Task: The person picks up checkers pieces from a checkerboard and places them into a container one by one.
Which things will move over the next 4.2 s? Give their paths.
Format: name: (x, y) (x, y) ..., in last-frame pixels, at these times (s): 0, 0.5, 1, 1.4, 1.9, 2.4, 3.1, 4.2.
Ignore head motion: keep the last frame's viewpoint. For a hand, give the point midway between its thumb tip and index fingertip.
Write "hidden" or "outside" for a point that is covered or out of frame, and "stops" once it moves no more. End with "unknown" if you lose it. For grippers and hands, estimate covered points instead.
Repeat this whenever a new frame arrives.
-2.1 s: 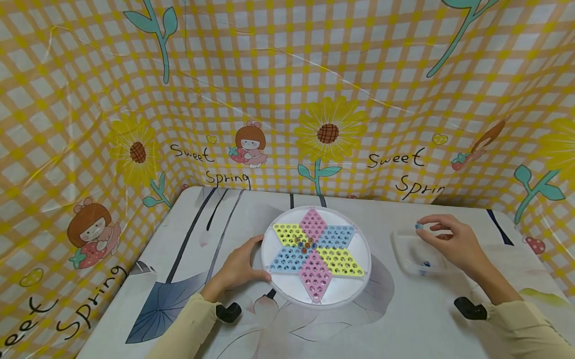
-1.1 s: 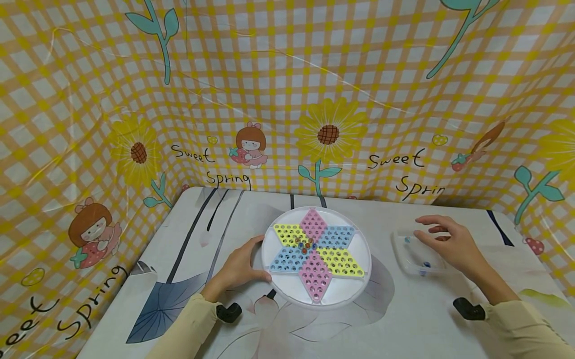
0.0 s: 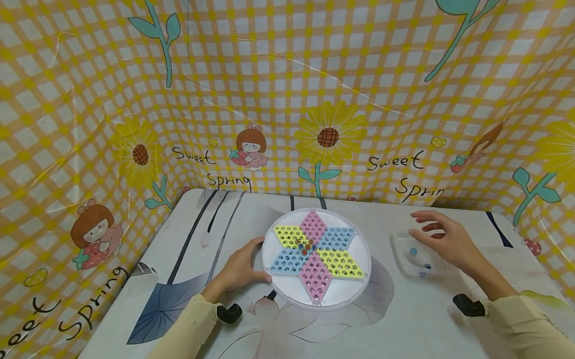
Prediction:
right hand: (424, 222) (417, 217) (404, 211) (388, 209) (368, 212) (352, 218) (339, 226) (330, 244)

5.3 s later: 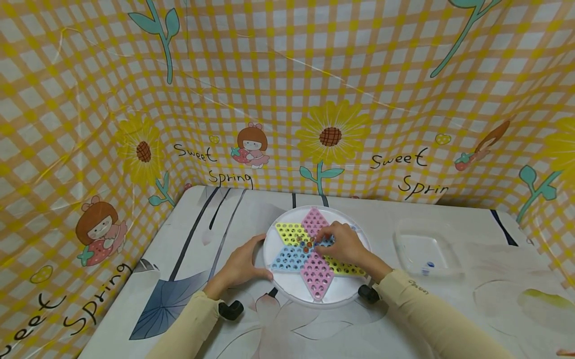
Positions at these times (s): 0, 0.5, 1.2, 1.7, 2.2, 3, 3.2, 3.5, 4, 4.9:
dark blue glass marble: (314, 244) (315, 244) (321, 232) (323, 228) (335, 224) (378, 219) (389, 221) (402, 221) (417, 223) (417, 227)
right hand: (331, 245) (333, 242) (336, 233) (338, 228) (349, 224) (390, 220) (400, 221) (413, 222) (429, 224) (428, 227)

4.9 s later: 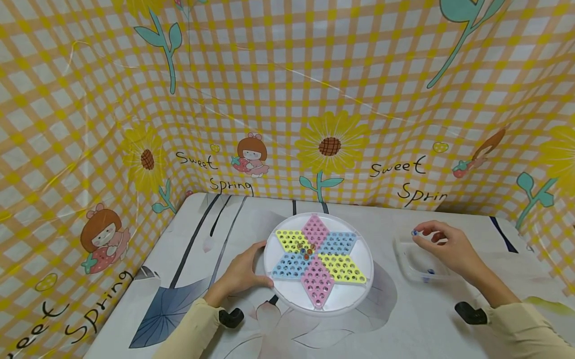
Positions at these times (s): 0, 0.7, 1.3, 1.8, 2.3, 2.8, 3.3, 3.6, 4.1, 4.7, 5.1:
dark blue glass marble: (414, 233) (414, 235) (421, 270) stops
right hand: (427, 233) (426, 234) (426, 231) (419, 224) (409, 218) (397, 216) (381, 214) (370, 214) (355, 215) (338, 220) (331, 229)

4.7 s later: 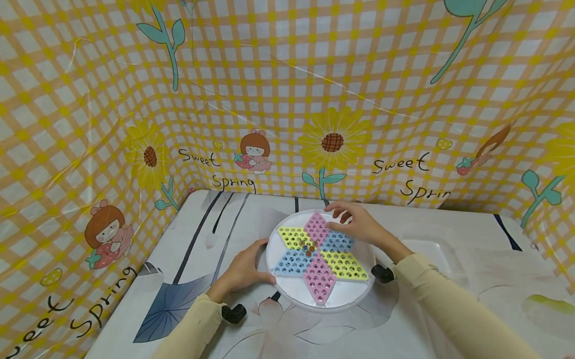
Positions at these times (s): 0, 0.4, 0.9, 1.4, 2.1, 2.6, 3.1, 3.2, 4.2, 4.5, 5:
amber glass marble: (314, 244) (314, 244) (314, 244) (314, 244) (314, 245) (315, 245) (314, 244) (314, 243) (316, 234) stops
right hand: (340, 218) (333, 226) (328, 237) (330, 244) (331, 244) (331, 244) (330, 243) (330, 242) (332, 233) stops

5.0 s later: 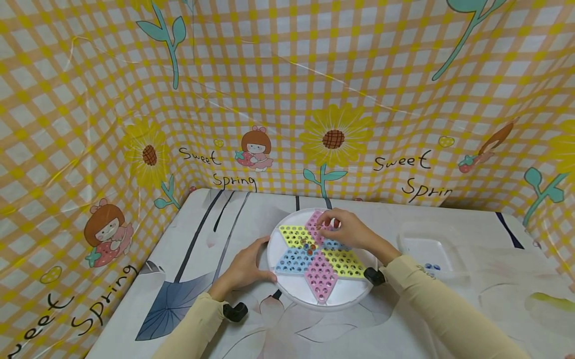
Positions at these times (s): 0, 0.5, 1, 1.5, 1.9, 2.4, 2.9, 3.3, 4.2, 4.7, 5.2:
amber glass marble: (319, 229) (324, 224) (337, 219) (357, 215) (380, 215) (405, 216) (422, 219) (425, 220) (419, 225) (417, 226) (418, 251)
right hand: (334, 229) (338, 224) (351, 220) (370, 217) (392, 217) (417, 219) (433, 221) (436, 221) (429, 225) stops

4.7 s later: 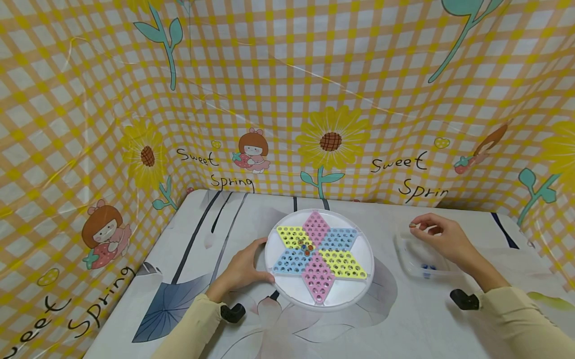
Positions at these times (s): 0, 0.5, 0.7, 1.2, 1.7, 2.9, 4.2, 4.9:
amber glass marble: (411, 226) (410, 251) stops
right hand: (423, 226) (423, 223) (422, 222) (419, 220) (410, 215) (381, 211) (340, 222) (328, 236)

